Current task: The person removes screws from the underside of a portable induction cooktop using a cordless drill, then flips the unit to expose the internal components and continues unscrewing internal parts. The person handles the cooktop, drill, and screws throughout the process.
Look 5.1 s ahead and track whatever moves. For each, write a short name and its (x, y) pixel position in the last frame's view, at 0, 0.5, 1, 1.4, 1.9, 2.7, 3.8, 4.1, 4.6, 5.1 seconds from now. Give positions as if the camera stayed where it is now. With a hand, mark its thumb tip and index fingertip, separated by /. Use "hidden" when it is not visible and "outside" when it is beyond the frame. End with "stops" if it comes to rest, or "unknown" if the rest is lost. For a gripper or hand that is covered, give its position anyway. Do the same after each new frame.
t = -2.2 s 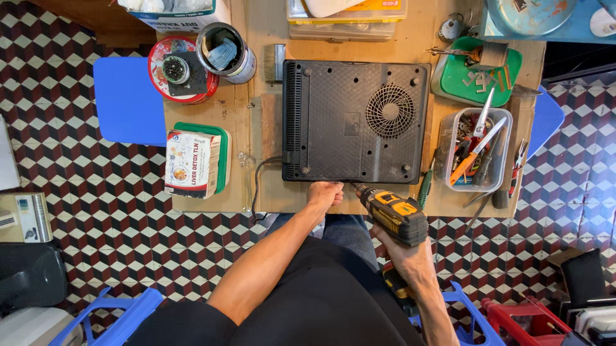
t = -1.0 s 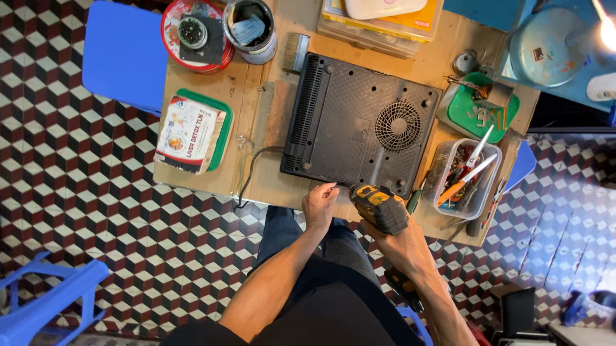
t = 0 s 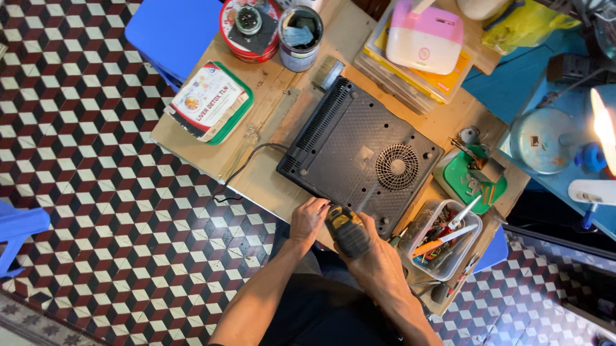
yellow and black cordless drill: (347, 231) (365, 245) (357, 202) (345, 189) (309, 176) (296, 179) (323, 176) (340, 151) (390, 126) (416, 107)
left hand: (327, 207)/(327, 203) (330, 208)/(328, 206) (289, 191)/(290, 189) (276, 175)/(284, 177) (282, 168)/(288, 169) (291, 179)/(289, 164) (287, 163)/(286, 161) (277, 113)/(280, 111) (289, 91)/(294, 79) (357, 97)/(349, 69)
right hand: (337, 245)/(357, 214) (348, 258)/(369, 226) (336, 221)/(346, 214) (323, 203)/(335, 196) (308, 192)/(318, 157) (302, 193)/(310, 161) (303, 193)/(320, 169) (314, 162)/(327, 150) (359, 126)/(366, 133) (388, 105)/(391, 114)

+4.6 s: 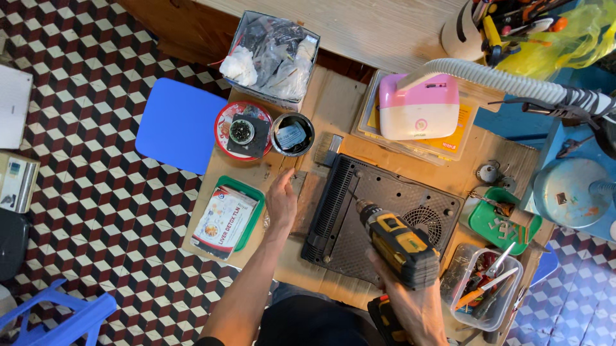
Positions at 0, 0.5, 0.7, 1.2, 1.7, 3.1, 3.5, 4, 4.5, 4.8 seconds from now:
yellow and black cordless drill: (400, 246) (422, 215) (423, 214) (391, 178) (399, 165) (391, 170) (392, 170) (386, 174) (388, 175) (398, 193)
left hand: (290, 181)/(293, 168) (359, 182)/(344, 148) (358, 182)/(344, 149) (355, 186)/(343, 150) (355, 186)/(338, 148) (357, 173)/(350, 155) (356, 170)/(352, 163) (352, 168)/(351, 162) (352, 169)/(350, 160) (345, 169)/(343, 157)
right hand: (370, 255)/(377, 250) (394, 222)/(397, 222) (394, 221)/(397, 219) (377, 192)/(393, 174) (376, 184)/(381, 172) (368, 188)/(372, 185) (368, 187)/(374, 193) (368, 186)/(387, 173) (367, 190)/(376, 193) (369, 208)/(376, 212)

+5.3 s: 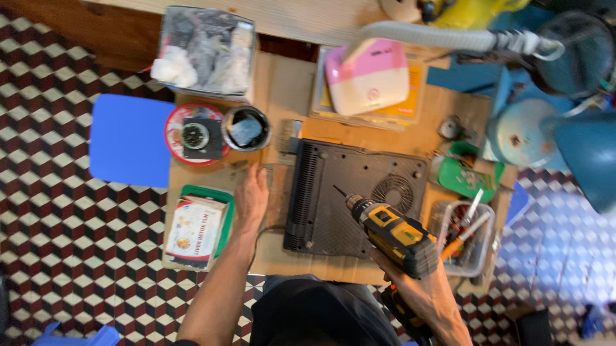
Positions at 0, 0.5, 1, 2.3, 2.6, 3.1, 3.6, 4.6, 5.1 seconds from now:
yellow and black cordless drill: (398, 237) (500, 311) (592, 301) (522, 178) (519, 178) (523, 177) (563, 177) stops
wooden-handled hammer: hidden hidden hidden (516, 218) (516, 218) (516, 218) (515, 205) (506, 224) (522, 235)
left hand: (265, 171)/(258, 163) (320, 216)/(299, 191) (315, 230)/(297, 207) unknown
right hand: (375, 255)/(382, 245) (460, 307)/(462, 302) (555, 289)/(549, 276) (521, 163)/(522, 164) (503, 162)/(503, 150) (511, 163)/(522, 148) (510, 209)/(521, 205) (493, 240)/(502, 239) (513, 248)/(520, 245)

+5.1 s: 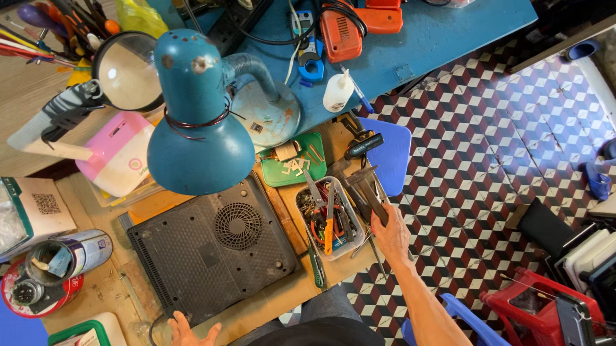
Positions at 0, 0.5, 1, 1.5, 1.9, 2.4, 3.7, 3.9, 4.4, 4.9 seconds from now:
wooden-handled hammer: (372, 199) (354, 189) (361, 205) stops
red-handled needle-nose pliers: (377, 205) (377, 205) (377, 205) (377, 205) (377, 205) (377, 205) (392, 208) (402, 207) (344, 223) (344, 223)
yellow-handled pliers: hidden hidden hidden hidden hidden hidden (349, 209) (349, 209) (353, 205) (372, 222)
clear plastic tub of tools: (330, 217) (330, 217) (330, 217) (330, 217) (330, 217) (330, 217) (330, 217) (330, 217) (326, 219) (316, 220)
thin metal file: (377, 256) (377, 256) (377, 256) (368, 249) (358, 242) (346, 254) (314, 232) (314, 232) hidden hidden
left hand: (221, 321)/(171, 307) (221, 322)/(169, 312) (219, 326)/(168, 320) (216, 333)/(167, 321) (213, 336)/(166, 319) (221, 335)/(187, 311) (391, 249)/(368, 234) (380, 248)/(369, 237) (328, 237)/(313, 226) (317, 241)/(302, 225)
right hand: (374, 215)/(382, 207) (357, 206)/(363, 190) (370, 219)/(378, 206) (370, 269)/(376, 261) (347, 246)/(361, 248) (351, 237)/(350, 247) (394, 217)/(395, 210) (404, 221)/(402, 215) (351, 219)/(353, 206) (359, 234)/(363, 230)

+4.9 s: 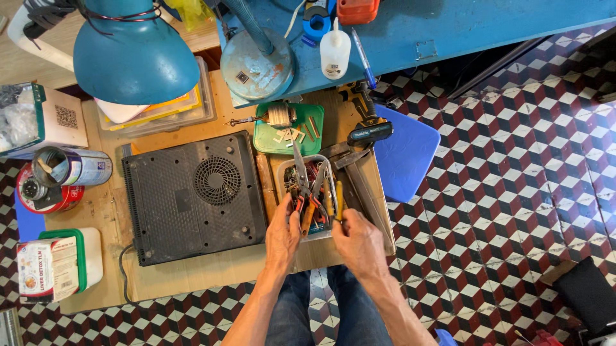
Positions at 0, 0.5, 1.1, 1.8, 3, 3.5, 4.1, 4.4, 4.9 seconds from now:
wooden-handled hammer: (365, 193) (355, 188) (354, 195) (354, 203) (350, 203) (354, 215) stops
yellow-handled pliers: (333, 205) (321, 215) stops
clear plastic tub of tools: (307, 197) (307, 200) (310, 198) (311, 204) (302, 219) stops
left hand: (295, 215)/(287, 195) (295, 229)/(279, 207) (296, 224)/(278, 203) (292, 234)/(287, 236) (288, 253)/(283, 247) (291, 249)/(280, 225) (289, 261)/(291, 255) (295, 264)/(294, 262) (289, 276)/(285, 265)
right hand: (338, 222)/(345, 220) (351, 219)/(370, 201) (345, 222)/(361, 212) (346, 231)/(362, 222) (347, 224)/(356, 211) (343, 225)/(338, 204) (346, 232)/(352, 221) (328, 234)/(333, 235) (325, 233)/(327, 224)

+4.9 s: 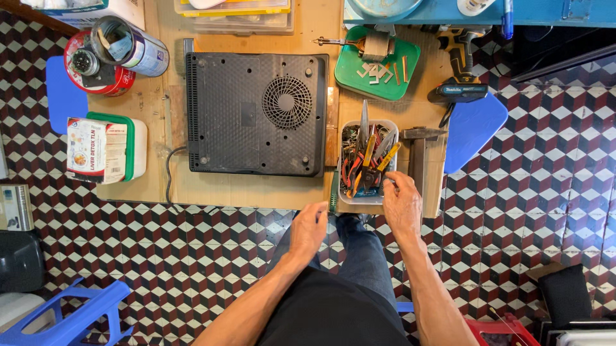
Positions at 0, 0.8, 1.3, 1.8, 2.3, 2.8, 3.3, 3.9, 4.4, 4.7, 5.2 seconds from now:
clear plastic tub of tools: (368, 161) (368, 161) (379, 161) (379, 160) (378, 160) (383, 171) (383, 178) (391, 174) stops
green utility knife: (334, 190) (340, 201) (394, 168) stops
green tray with motor parts: (377, 62) (377, 62) (377, 62) (377, 62) (377, 62) (377, 62) (377, 62) (377, 62) (377, 62) (389, 61) (394, 63)
left hand: (333, 215)/(330, 204) (334, 227)/(331, 222) (368, 115)/(359, 114) (362, 118)/(359, 110) (351, 175)/(351, 152) (356, 187)/(355, 168) (359, 190)/(353, 167) (319, 161)/(325, 161) (351, 106)/(347, 104) (354, 78)/(343, 67) (366, 93)/(352, 89)
right hand: (386, 181)/(387, 173) (379, 209)/(378, 206) (385, 185)/(389, 182) (385, 187)/(398, 186) (401, 190)/(402, 183) (407, 201)/(405, 191) (405, 206)/(407, 198) (441, 142)/(441, 138) (432, 106)/(432, 104) (405, 100)/(416, 90) (413, 92)/(425, 81)

